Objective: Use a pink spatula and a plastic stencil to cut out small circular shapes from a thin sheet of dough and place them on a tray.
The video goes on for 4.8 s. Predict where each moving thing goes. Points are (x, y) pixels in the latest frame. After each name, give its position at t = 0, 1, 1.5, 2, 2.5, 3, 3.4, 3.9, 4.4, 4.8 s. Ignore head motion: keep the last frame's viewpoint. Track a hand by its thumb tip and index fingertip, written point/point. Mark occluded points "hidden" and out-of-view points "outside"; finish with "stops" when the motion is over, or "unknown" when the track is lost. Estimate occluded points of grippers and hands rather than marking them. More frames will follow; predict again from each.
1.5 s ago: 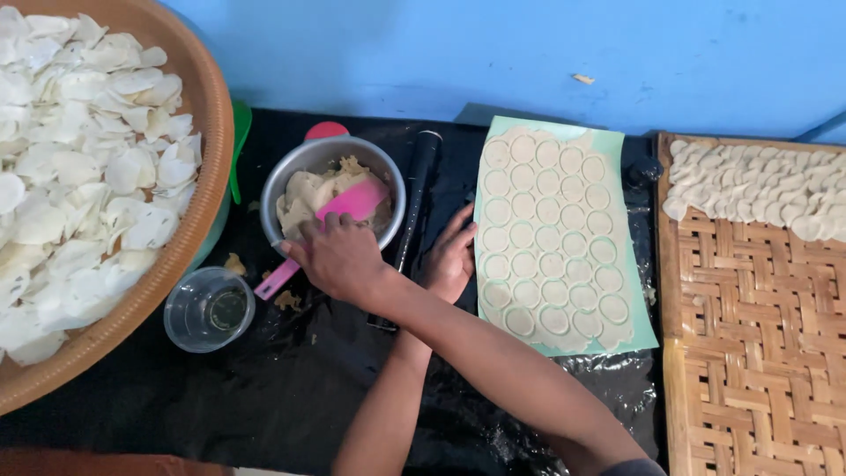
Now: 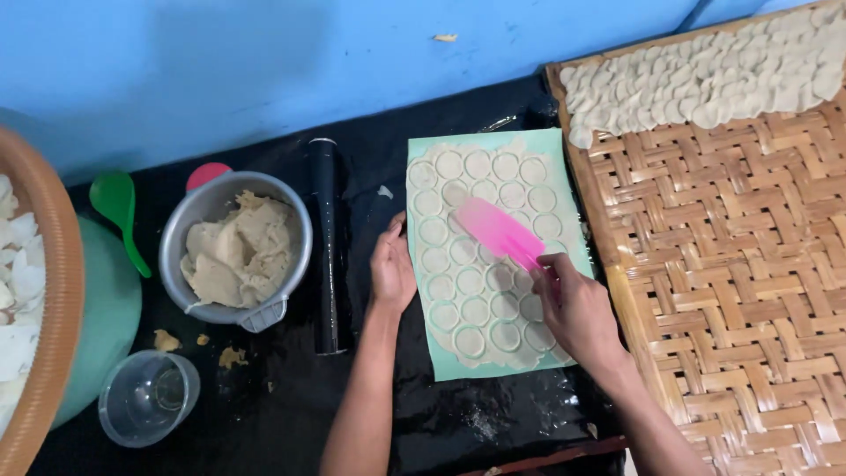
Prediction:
pink spatula: (513, 241) (495, 252) (562, 224) (647, 190) (654, 188) (504, 230) (499, 231) (487, 237) (592, 209) (653, 190)
green plastic sheet with rolled dough: (494, 257) (499, 257) (499, 262) (504, 266) (506, 268) (505, 264) (503, 264) (507, 266) (503, 272) (506, 274)
small dough circle: (432, 231) (437, 234) (511, 183) (611, 147) (597, 152) (597, 152) (597, 152) (597, 152) (597, 152) hidden
small dough circle: (427, 204) (427, 204) (427, 204) (427, 204) (427, 204) (427, 204) (427, 204) (434, 212) (548, 180) (615, 148)
left hand: (394, 227)/(419, 206) (393, 227)/(422, 207) (404, 235)/(422, 211) (412, 237)/(425, 214) stops
right hand: (537, 276)/(544, 263) (513, 272)/(520, 269) (579, 254)/(576, 264) (658, 217)/(666, 218) (654, 213)/(680, 214) (517, 266)/(530, 253) (514, 264)/(525, 252) (513, 265)/(515, 261) (603, 248)/(599, 251) (662, 220)/(668, 224)

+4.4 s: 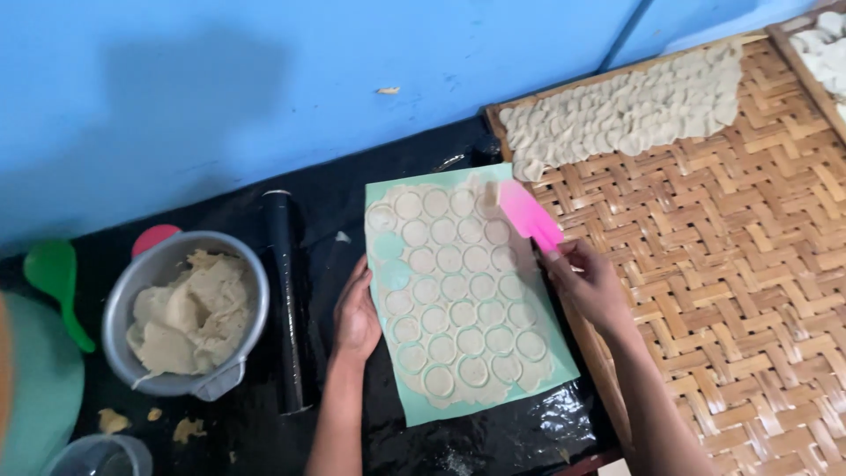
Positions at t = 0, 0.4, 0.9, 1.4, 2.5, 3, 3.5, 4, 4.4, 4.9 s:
pink spatula: (535, 222) (588, 198) (599, 206) (474, 240) (466, 248) (463, 247) (451, 255) (436, 264) (453, 245) (590, 200)
small dough circle: (490, 200) (546, 164) (537, 169) (537, 169) (537, 169) (537, 169) (537, 169) (537, 169) (537, 169) hidden
small dough circle: (415, 233) (415, 233) (415, 233) (415, 233) (415, 233) (412, 226) (400, 235) (382, 251) (405, 225) (550, 169)
right hand: (549, 259)/(546, 262) (597, 226)/(603, 228) (603, 227)/(617, 227) (496, 273)/(504, 262) (484, 277)/(493, 263) (489, 278)/(487, 282) (484, 284)/(478, 284) (461, 292)/(461, 292) (481, 277)/(477, 282) (600, 229)/(595, 230)

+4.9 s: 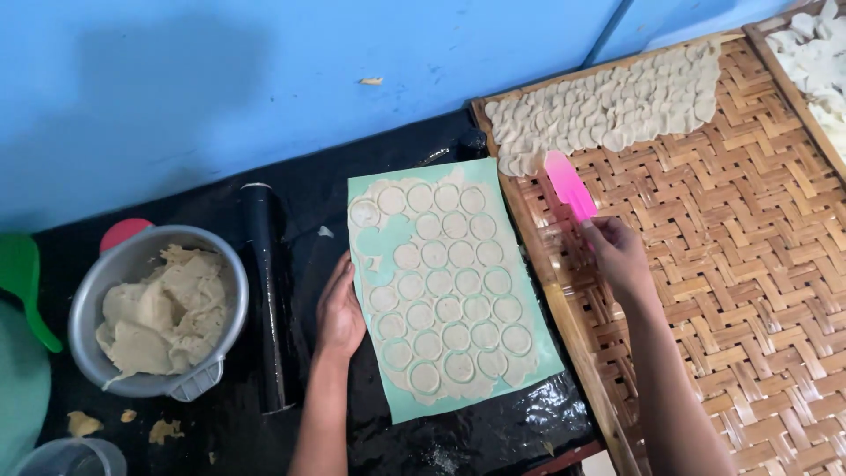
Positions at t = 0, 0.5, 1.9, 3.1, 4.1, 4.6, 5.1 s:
pink spatula: (575, 194) (587, 194) (424, 225) (430, 230) (594, 192) (609, 189) (457, 224)
small dough circle: (364, 213) (364, 213) (364, 213) (375, 213) (548, 163) stops
right hand: (586, 223)/(580, 224) (592, 220)/(599, 220) (445, 254)/(453, 239) (466, 254)/(461, 262) (602, 216)/(610, 218) (613, 221)/(628, 219) (474, 255)/(485, 243)

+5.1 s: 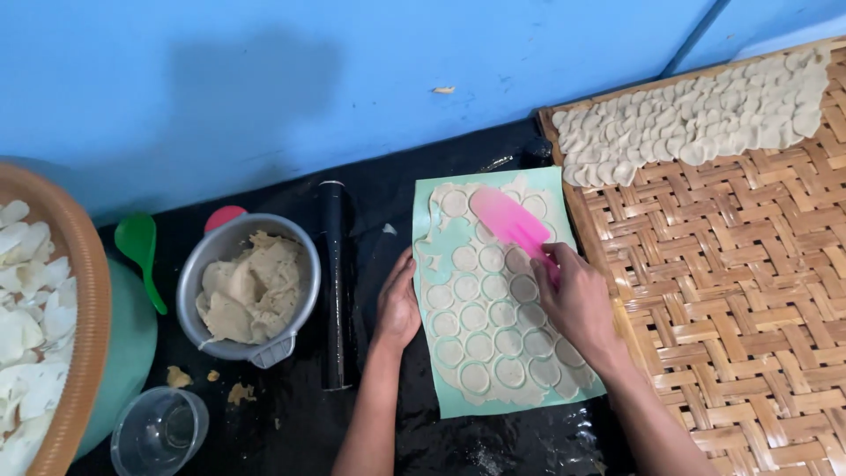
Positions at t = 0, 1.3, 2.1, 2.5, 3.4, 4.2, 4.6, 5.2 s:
pink spatula: (521, 230) (500, 224) (492, 228) (512, 195) (511, 228) (496, 228) (676, 211) (696, 207)
small dough circle: (455, 204) (452, 203) (439, 230) (438, 218) (438, 218) (447, 211) (636, 171) (637, 172)
right hand: (536, 262)/(548, 251) (524, 257)/(523, 258) (523, 244)/(527, 247) (531, 222)/(540, 209) (532, 255)/(541, 240) (522, 259)/(520, 259) (677, 244)/(689, 242) (699, 237)/(712, 239)

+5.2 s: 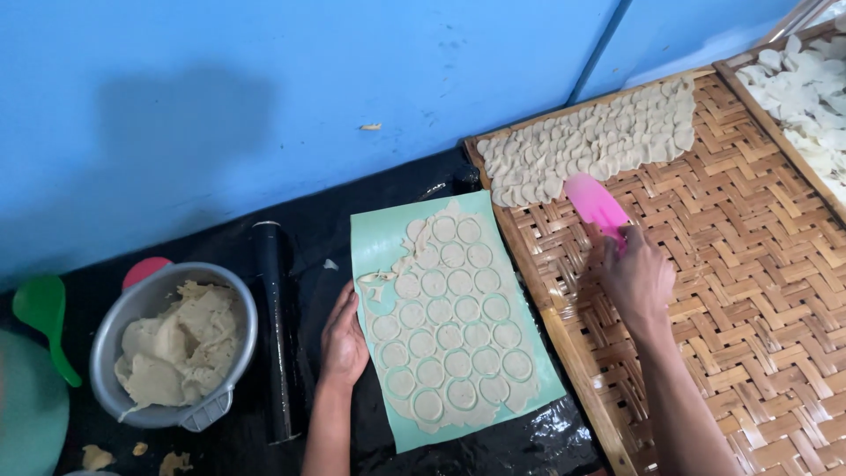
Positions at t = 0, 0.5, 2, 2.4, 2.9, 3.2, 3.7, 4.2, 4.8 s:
pink spatula: (603, 213) (502, 244) (520, 242) (611, 217) (613, 216) (625, 210) (522, 244) (525, 256) (513, 256)
small dough circle: (444, 229) (444, 229) (479, 215) (578, 184) (571, 185) (571, 185) hidden hidden hidden
right hand: (610, 239)/(621, 239) (516, 277)/(526, 264) (543, 271)/(536, 274) (621, 247)/(617, 249) (620, 242)/(627, 241) (628, 241)/(642, 242) (529, 272)/(540, 263) (538, 280)/(550, 276) (532, 282)/(537, 279)

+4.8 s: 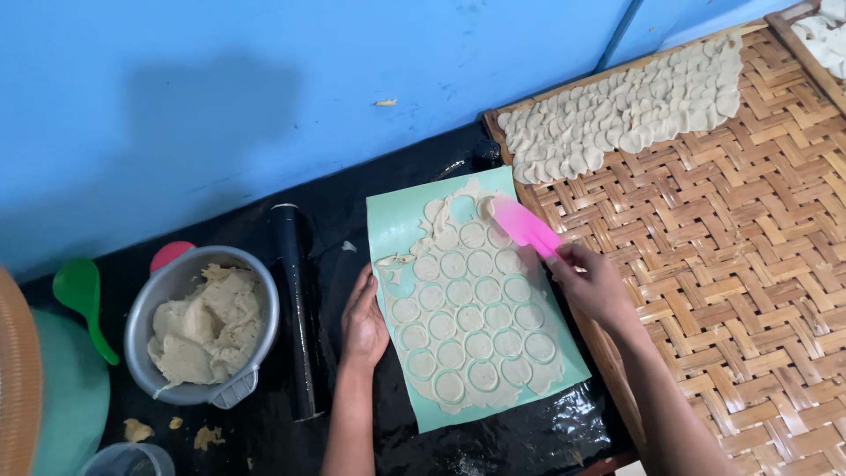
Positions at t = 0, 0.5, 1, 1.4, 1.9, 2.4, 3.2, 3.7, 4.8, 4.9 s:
pink spatula: (533, 233) (610, 198) (647, 184) (665, 186) (518, 222) (491, 243) (483, 248) (475, 238) (531, 249) (530, 249)
small dough circle: (488, 208) (581, 162) (618, 151) (607, 156) (607, 156) hidden hidden hidden hidden hidden
right hand: (553, 260)/(558, 256) (616, 231)/(616, 234) (650, 212)/(659, 213) (669, 218)/(681, 217) (537, 255)/(545, 240) (508, 273)/(517, 263) (499, 281)/(509, 271) (493, 269)/(491, 273) (546, 279)/(558, 271) (543, 278)/(557, 271)

